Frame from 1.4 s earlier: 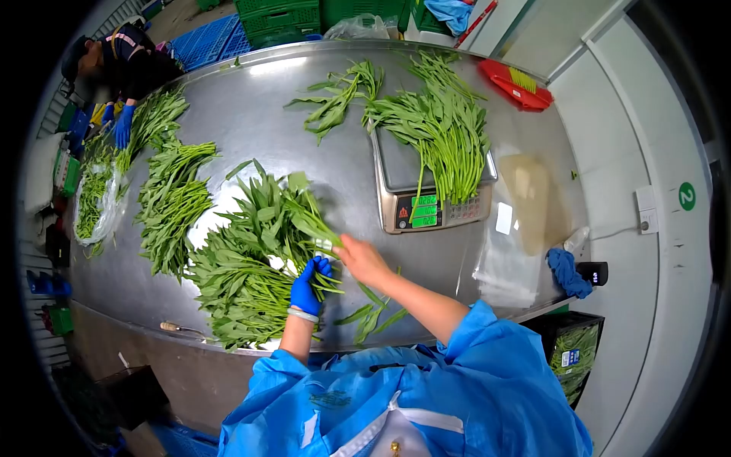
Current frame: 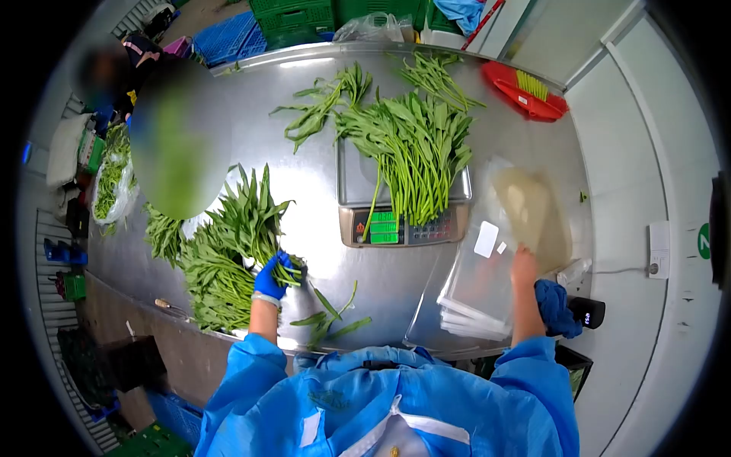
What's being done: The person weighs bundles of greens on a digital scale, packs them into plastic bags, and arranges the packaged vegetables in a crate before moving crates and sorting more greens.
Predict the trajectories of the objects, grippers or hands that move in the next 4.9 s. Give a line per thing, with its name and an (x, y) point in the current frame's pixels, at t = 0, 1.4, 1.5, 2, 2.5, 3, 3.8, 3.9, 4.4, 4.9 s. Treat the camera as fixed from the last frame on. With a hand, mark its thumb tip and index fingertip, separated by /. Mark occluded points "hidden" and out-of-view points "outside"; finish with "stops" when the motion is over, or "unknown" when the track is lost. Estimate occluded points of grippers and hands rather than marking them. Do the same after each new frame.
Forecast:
bundle of leafy greens: (411, 154) (411, 154) (411, 154) (411, 154) (411, 154) (441, 153) (496, 259) (496, 259) (511, 288) (486, 304)
translucent tan plastic sheet: (532, 219) (483, 269) (483, 269) (483, 269) (483, 269) (483, 269) (490, 284) (482, 283) (492, 292) (468, 296)
small handful of leafy greens: (258, 226) (241, 231) (243, 227) (261, 224) (275, 218) stops
few loose green stalks: hidden (450, 111) (458, 107) (441, 82) stops
left hand: (274, 257)/(280, 251) (249, 250)/(265, 245) (258, 245)/(273, 241) (291, 253)/(294, 247) (336, 198)/(338, 188) (440, 162)/(431, 153) (439, 270)/(433, 258) (440, 274)/(438, 267) (469, 290)/(470, 285) (439, 320)/(453, 295)
right hand: (520, 255)/(522, 248) (395, 189)/(391, 181) (416, 170)/(412, 167) (429, 247)/(441, 231) (480, 199)/(483, 193) (446, 181)/(463, 166) (527, 308)/(534, 300) (520, 308)/(522, 299) (486, 315)/(489, 312) (461, 326)/(464, 304)

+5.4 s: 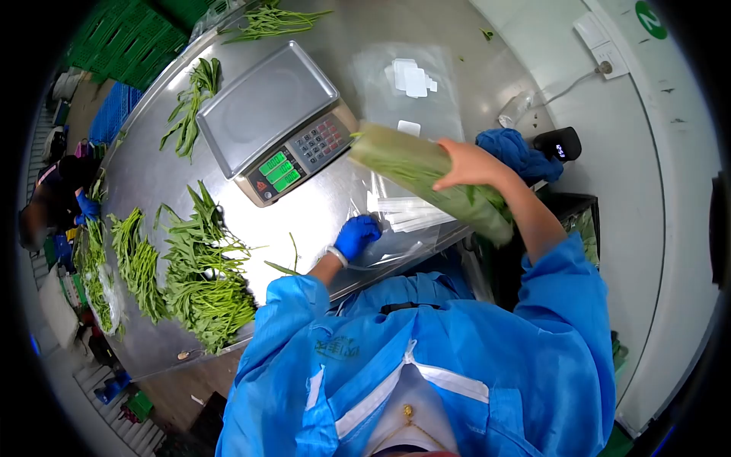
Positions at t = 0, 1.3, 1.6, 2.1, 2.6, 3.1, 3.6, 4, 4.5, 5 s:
bundle of leafy greens: (434, 181) (463, 284) (461, 276) (470, 266) (452, 210) (429, 228) (418, 208) (423, 260) (347, 258) (385, 279)
translucent tan plastic sheet: (425, 177) (453, 285) (452, 277) (457, 266) (440, 205) (419, 172) (407, 173) (404, 210) (583, 174) (433, 122)
clear plastic bag with label: (409, 143) (435, 139) (431, 137) (452, 138) (457, 147) (416, 176) (418, 284) (413, 334) (353, 364) (366, 368)
left hand: (377, 238)/(379, 234) (421, 208)/(421, 203) (423, 201)/(425, 195) (463, 191)/(462, 190) (462, 236)/(466, 191) (407, 242)/(426, 254) (310, 245)/(366, 286) (351, 292)/(386, 306) (343, 294)/(376, 317) (338, 314)/(366, 340)
right hand: (440, 188)/(439, 148) (481, 294)/(460, 279) (479, 283)/(459, 274) (479, 231)/(461, 238) (470, 191)/(453, 189) (465, 215)/(449, 203) (534, 229)/(524, 236) (519, 275)/(535, 266) (579, 449)/(587, 455) (465, 294)/(458, 203)

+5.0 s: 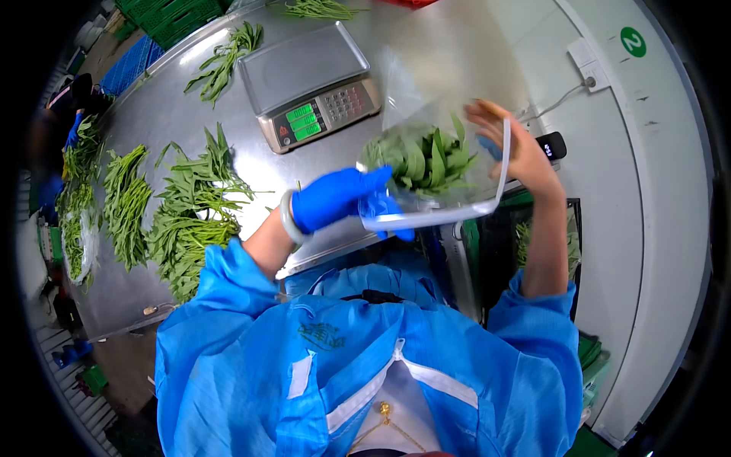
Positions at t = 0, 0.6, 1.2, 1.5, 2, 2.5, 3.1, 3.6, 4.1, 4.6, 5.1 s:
bundle of leafy greens: (420, 160) (398, 202) (398, 210) (402, 211) (396, 212) (392, 217) (386, 206) (393, 200) (507, 219) (553, 278) (549, 254)
clear plastic bag with label: (428, 169) (400, 207) (400, 213) (404, 218) (399, 217) (393, 221) (386, 206) (393, 200) (507, 219) (552, 279) (549, 254)
left hand: (383, 168)/(396, 220) (385, 276)/(393, 280) (374, 280)/(383, 279) (384, 286)/(389, 281) (383, 288)/(387, 286) (373, 295)/(385, 280) (352, 250)/(355, 259) (350, 241)/(358, 238) (477, 222)/(478, 218) (564, 259)/(562, 247) (437, 255)/(435, 250)
right hand: (487, 176)/(480, 103) (454, 260)/(462, 258) (456, 275)/(453, 269) (409, 301)/(410, 292) (439, 308)/(441, 305) (452, 266)/(448, 257) (436, 232)/(437, 240) (433, 245)/(428, 232) (573, 250)/(578, 242) (559, 301)/(555, 298) (536, 273)/(552, 264)

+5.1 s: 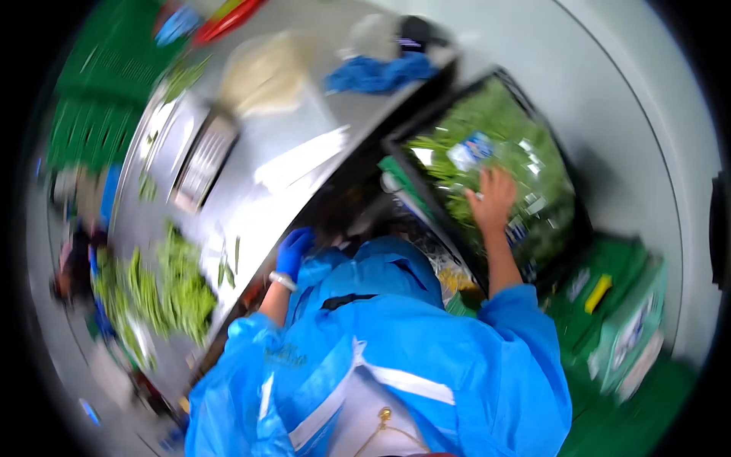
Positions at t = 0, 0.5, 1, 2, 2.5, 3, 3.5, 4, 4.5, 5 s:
bundle of leafy greens: hidden hidden (154, 275) (164, 296) (154, 271) (149, 276) (150, 265) (155, 256) (156, 258) (153, 265)
left hand: (306, 235)/(311, 229) (243, 288)/(246, 283) (174, 281)/(168, 280) (187, 302)/(189, 298) (179, 284)/(177, 279) (175, 285)/(171, 282) (179, 275)/(175, 270) (182, 275)/(182, 271) (170, 261)/(172, 257) (180, 267)/(181, 263)
right hand: (470, 192)/(486, 169) (291, 207)/(289, 197) (180, 250)/(187, 236) (188, 296)/(184, 282) (175, 263)/(171, 249) (184, 275)/(163, 259) (175, 264)/(159, 244) (172, 251)/(161, 227) (172, 249)/(171, 226) (170, 260)/(169, 261)

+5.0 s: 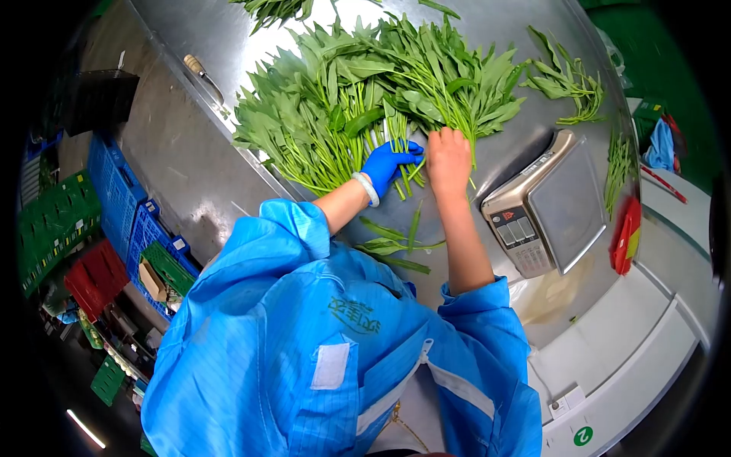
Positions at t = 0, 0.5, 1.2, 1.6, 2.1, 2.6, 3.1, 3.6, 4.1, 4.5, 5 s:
bundle of leafy greens: (440, 97) (436, 99) (436, 103) (439, 109) (442, 114) (445, 116) (455, 155) (469, 154) (445, 165) (460, 182) (439, 201)
left hand: (413, 156)/(417, 148) (417, 154)/(424, 146) (424, 149)/(433, 146) (433, 150)/(435, 145) (421, 150)/(425, 145) (432, 145)/(434, 141) (445, 184)/(440, 177) (473, 197)/(476, 188) (418, 185)/(433, 196) (430, 212)/(445, 214) (416, 224)/(433, 224)
right hand: (435, 144)/(435, 143) (436, 143)/(439, 140) (433, 160)/(438, 154) (532, 143)/(535, 128) (415, 186)/(429, 161) (436, 152)/(434, 146) (437, 197)/(444, 183) (441, 207)/(452, 185) (439, 206)/(439, 194) (466, 229)/(458, 213) (470, 250)/(468, 238)

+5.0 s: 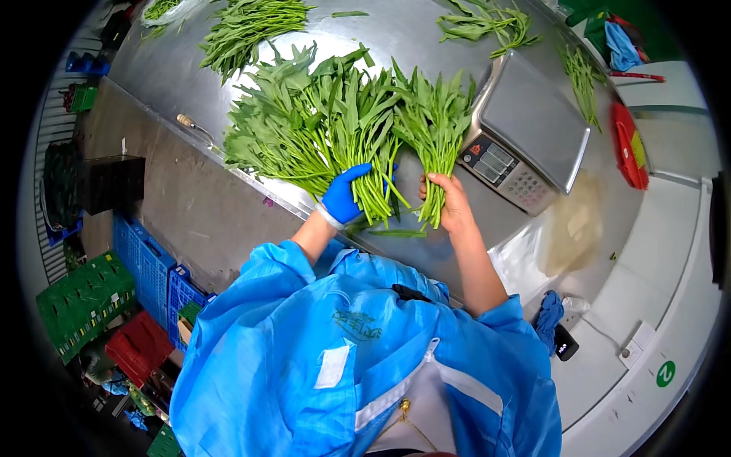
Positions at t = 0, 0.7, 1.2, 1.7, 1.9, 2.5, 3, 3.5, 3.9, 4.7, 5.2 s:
translucent tan plastic sheet: (573, 226) (573, 226) (573, 226) (573, 226) (573, 226) (573, 226) (573, 226) (586, 232) (542, 248) (543, 263) (543, 263)
bundle of leafy greens: (383, 143) (383, 137) (390, 140) (387, 141) (390, 140) (500, 70) (551, 121) (548, 126) (548, 126) (583, 139) (553, 251)
left hand: (368, 166)/(386, 164) (390, 170)/(407, 163) (384, 171)/(402, 170) (384, 171)/(407, 165) (387, 172)/(407, 169) (511, 128)/(517, 116) (545, 148)/(533, 118) (425, 201)/(420, 174) (468, 216)/(470, 207) (574, 140)/(565, 138) (532, 262)/(526, 249)
right hand: (431, 176)/(429, 170) (544, 144)/(564, 142) (412, 166)/(420, 157) (414, 165)/(418, 164) (443, 189)/(441, 184) (493, 149)/(515, 128) (557, 231)/(575, 226) (573, 265)/(576, 260) (536, 239)/(542, 229) (583, 166)/(586, 162) (537, 272)/(535, 268)

